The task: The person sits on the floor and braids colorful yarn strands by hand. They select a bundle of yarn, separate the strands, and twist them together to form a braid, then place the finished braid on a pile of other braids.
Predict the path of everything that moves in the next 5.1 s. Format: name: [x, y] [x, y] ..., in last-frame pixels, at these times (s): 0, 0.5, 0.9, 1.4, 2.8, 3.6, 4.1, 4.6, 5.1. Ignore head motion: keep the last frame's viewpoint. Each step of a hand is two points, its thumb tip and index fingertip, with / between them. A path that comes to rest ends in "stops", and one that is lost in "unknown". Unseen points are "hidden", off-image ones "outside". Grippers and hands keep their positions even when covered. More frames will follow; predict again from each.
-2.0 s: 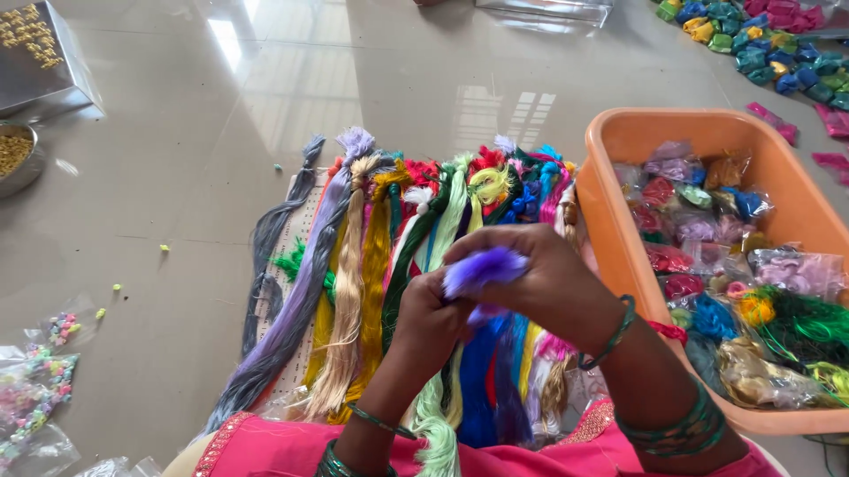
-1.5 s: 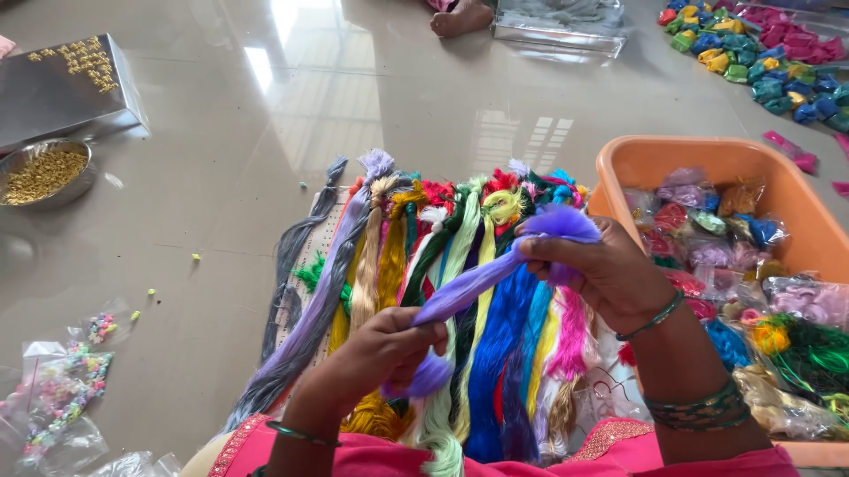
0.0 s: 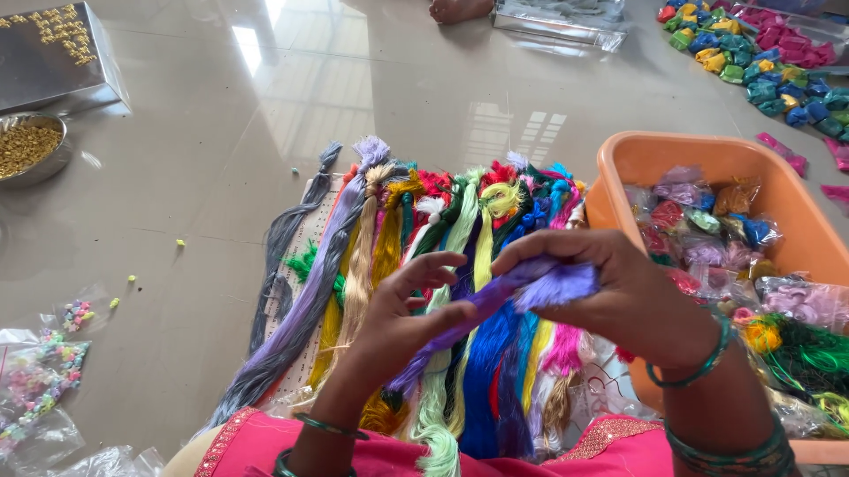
purple yarn bundle: [480, 305] [477, 292] [502, 242] [536, 235] [551, 244] [498, 228] [484, 322] [485, 288] [440, 293]
left hand: [467, 310]/[462, 265] [484, 304]/[492, 289] [428, 283]/[434, 266] [438, 301]/[446, 303] [431, 317]/[443, 329] [321, 231]/[329, 252] [367, 253]/[394, 270] [452, 295]/[508, 341] [425, 266]/[467, 292]
right hand: [524, 308]/[502, 271] [504, 316]/[483, 276] [602, 228]/[594, 186] [670, 189]/[665, 158] [704, 178]/[712, 155] [634, 228]/[628, 202] [593, 368]/[565, 316] [560, 227]/[566, 213] [480, 276]/[457, 292]

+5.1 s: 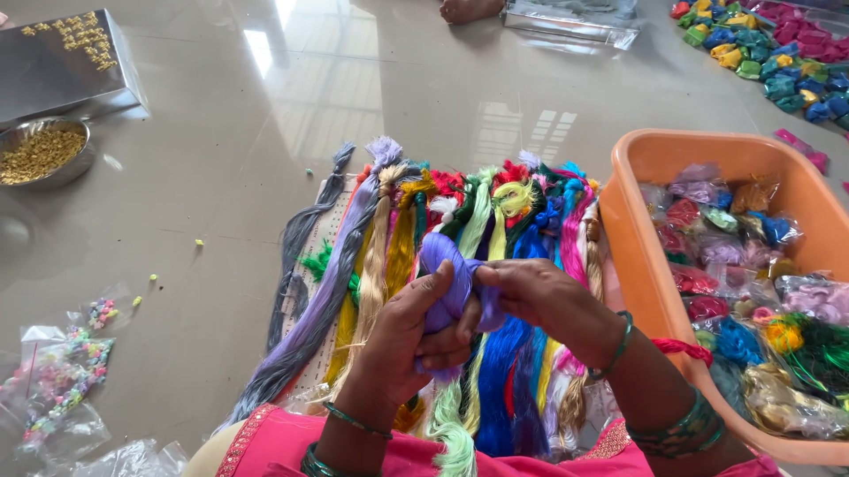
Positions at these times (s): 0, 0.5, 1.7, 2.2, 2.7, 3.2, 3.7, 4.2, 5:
left hand: [437, 265]/[479, 289] [455, 280]/[460, 309] [462, 280]/[459, 305] [446, 268]/[446, 293] [440, 272]/[445, 285] [441, 269]/[440, 289] [434, 266]/[439, 285] [445, 267]/[447, 288] [456, 273]/[452, 294]
right hand: [491, 273]/[468, 290] [477, 285]/[461, 301] [490, 269]/[484, 257] [491, 275]/[480, 257] [490, 281]/[475, 263] [484, 287]/[461, 277] [488, 280]/[466, 264] [484, 274]/[469, 261] [481, 280]/[472, 261]

